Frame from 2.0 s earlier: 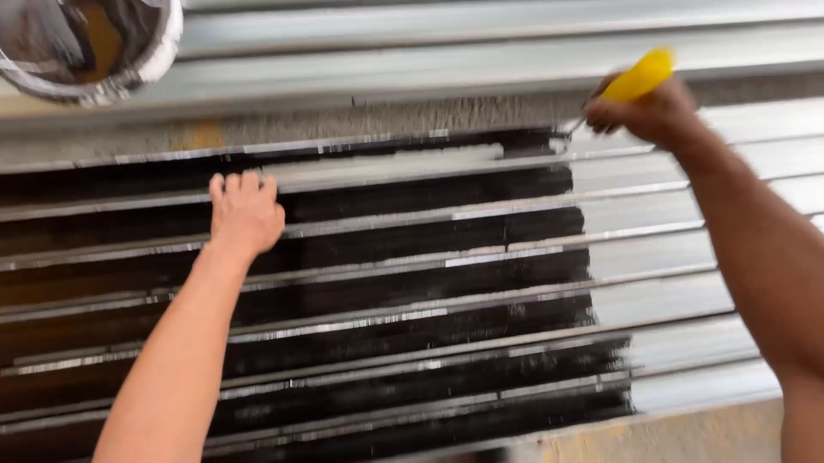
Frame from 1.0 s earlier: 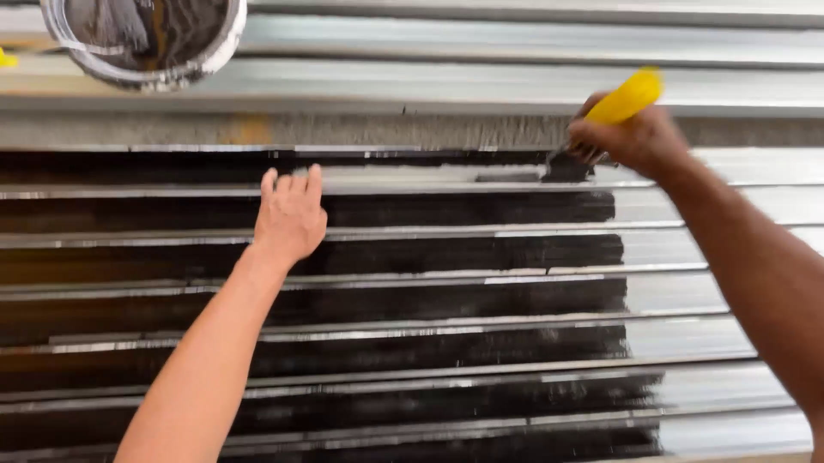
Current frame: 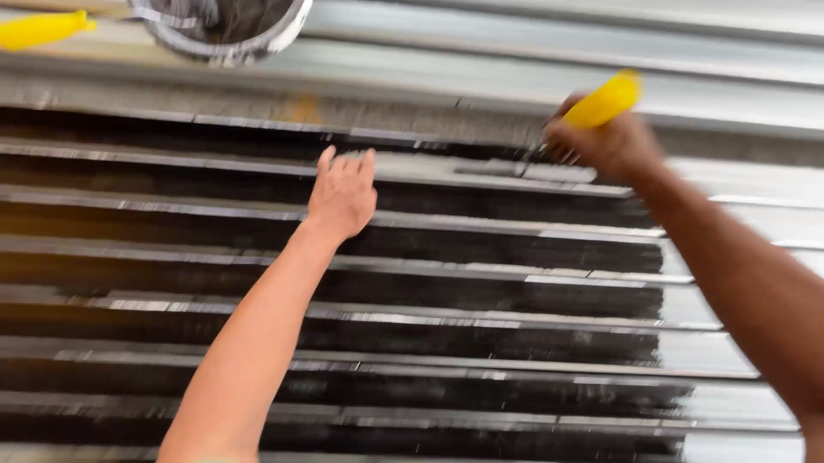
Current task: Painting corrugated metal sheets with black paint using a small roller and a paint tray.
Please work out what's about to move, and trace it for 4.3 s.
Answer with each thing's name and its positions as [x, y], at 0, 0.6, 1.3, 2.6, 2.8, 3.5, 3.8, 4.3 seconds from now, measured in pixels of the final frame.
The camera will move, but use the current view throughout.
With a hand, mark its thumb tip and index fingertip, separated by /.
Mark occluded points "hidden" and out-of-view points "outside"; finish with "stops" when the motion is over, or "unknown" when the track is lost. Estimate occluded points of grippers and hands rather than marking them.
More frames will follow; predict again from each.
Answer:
small paint roller with yellow handle: [569, 122] [552, 149] [541, 125] [389, 111] [368, 93] [323, 104] [336, 166] [324, 190]
left hand: [367, 182]/[370, 151] [231, 171]/[231, 143] [192, 185]/[200, 166] [188, 188]/[199, 174] [181, 181]/[192, 167] [188, 181]/[197, 160] [191, 184]/[201, 173] [194, 182]/[203, 167]
right hand: [547, 128]/[550, 133] [539, 145]/[539, 141] [523, 131]/[528, 130] [373, 107]/[378, 107] [359, 98]/[361, 96] [296, 109]/[325, 93] [307, 163]/[314, 159] [300, 189]/[299, 182]

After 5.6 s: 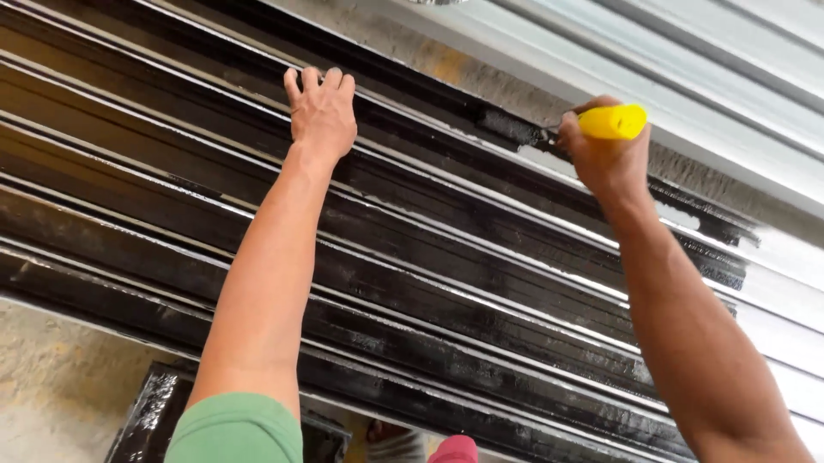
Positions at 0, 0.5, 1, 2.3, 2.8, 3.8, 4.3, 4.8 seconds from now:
small paint roller with yellow handle: [579, 127] [606, 158] [635, 168] [726, 183] [746, 217] [816, 247] outside outside
left hand: [335, 108]/[347, 93] [340, 104]/[346, 95] [340, 103]/[346, 93] [322, 116]/[340, 101] [323, 117]/[341, 99] [324, 115]/[334, 94] [320, 117]/[331, 98] [334, 116]/[342, 83]
right hand: [564, 115]/[568, 115] [587, 153]/[590, 148] [611, 169]/[616, 161] [709, 177]/[717, 174] [727, 212]/[732, 216] [802, 241]/[811, 242] outside outside

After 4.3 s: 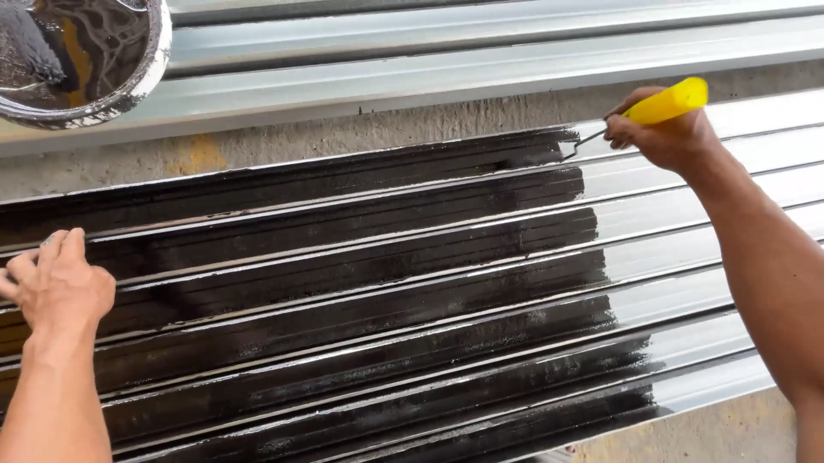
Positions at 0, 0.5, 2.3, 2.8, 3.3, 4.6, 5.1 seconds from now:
small paint roller with yellow handle: [621, 121] [647, 113] outside [378, 84] [197, 382] hidden outside
left hand: [78, 278]/[87, 250] [83, 273]/[80, 235] unknown
right hand: [605, 127]/[610, 122] [633, 118]/[640, 115] outside [451, 76]/[435, 79] [269, 315]/[234, 317] unknown

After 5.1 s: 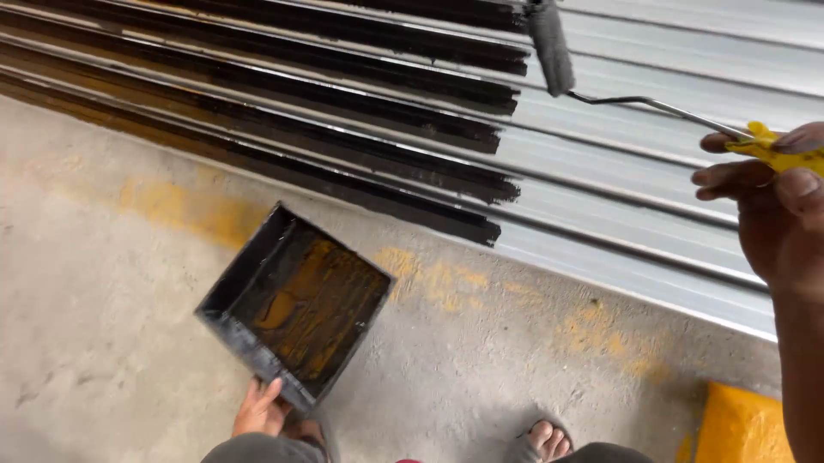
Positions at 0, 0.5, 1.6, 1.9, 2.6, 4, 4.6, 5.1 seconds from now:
small paint roller with yellow handle: [708, 123] [497, 312] [404, 338] [371, 332] [398, 315] [401, 306] [395, 330] [391, 341]
black square paint tray: [296, 305] [398, 318] [378, 312] [383, 313] [380, 313] [373, 316] [381, 313] [374, 317]
left hand: [277, 378]/[257, 373] [383, 421]/[379, 403] [357, 386]/[359, 393] [359, 388]/[364, 386] [357, 385]/[361, 388] [352, 386]/[361, 391] [356, 384]/[363, 385] [348, 385]/[356, 386]
right hand: [788, 175]/[782, 135] [546, 362]/[525, 330] [441, 369]/[422, 341] [401, 353]/[381, 332] [427, 338]/[414, 318] [431, 327]/[414, 304] [427, 352]/[416, 335] [431, 361]/[409, 340]

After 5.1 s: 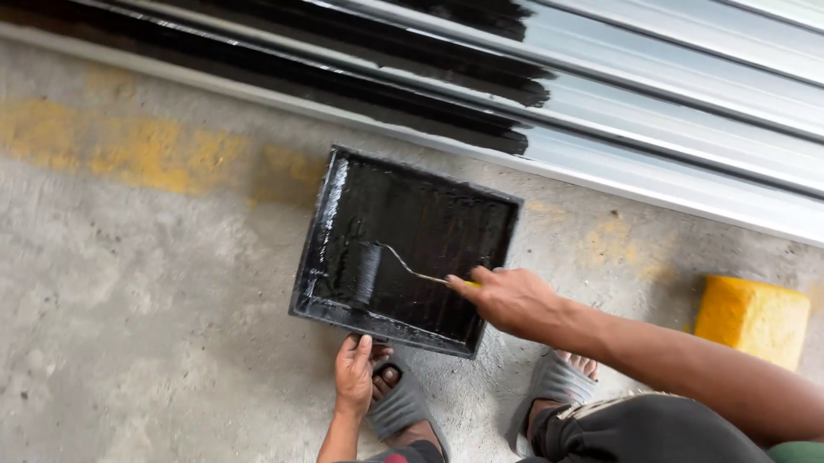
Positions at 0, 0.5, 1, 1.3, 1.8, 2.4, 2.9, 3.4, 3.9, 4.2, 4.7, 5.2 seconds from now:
small paint roller with yellow handle: [431, 278] [507, 320] [676, 252] [800, 176] [763, 207] [584, 197] [590, 194] [589, 203] [611, 209] [634, 220] [676, 235] [719, 242]
left hand: [366, 337]/[375, 337] [360, 335]/[369, 339] [321, 362]/[334, 358] [376, 239]/[376, 229] [445, 163]/[430, 117] [446, 163]/[428, 125] [444, 159]/[425, 125] [443, 159]/[426, 123] [440, 160]/[425, 126] [438, 160]/[423, 126] stops
right hand: [485, 293]/[452, 275] [587, 401]/[525, 366] [756, 294]/[714, 252] outside [790, 214]/[799, 207] [602, 244]/[582, 201] [594, 223]/[604, 190] [594, 229]/[600, 200] [616, 236]/[622, 207] [637, 249]/[641, 222] [680, 266]/[687, 238] [727, 272]/[728, 244]

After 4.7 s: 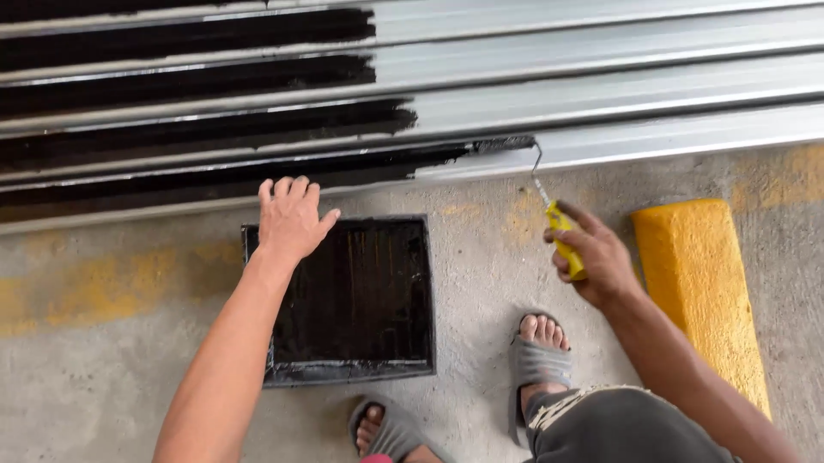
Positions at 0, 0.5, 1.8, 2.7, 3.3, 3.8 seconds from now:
small paint roller with yellow handle: [550, 206] [592, 198] [667, 189] [727, 181] [763, 178] [797, 157]
left hand: [334, 211]/[314, 191] [335, 210]/[312, 192] [333, 207]/[312, 189] [332, 209]/[310, 192] [333, 208]/[312, 191] [553, 330]/[553, 320]
right hand: [559, 233]/[564, 204] [605, 222]/[604, 196] [679, 213]/[670, 189] [742, 203]/[731, 182] [788, 194]/[773, 174] [823, 179]/[805, 161]

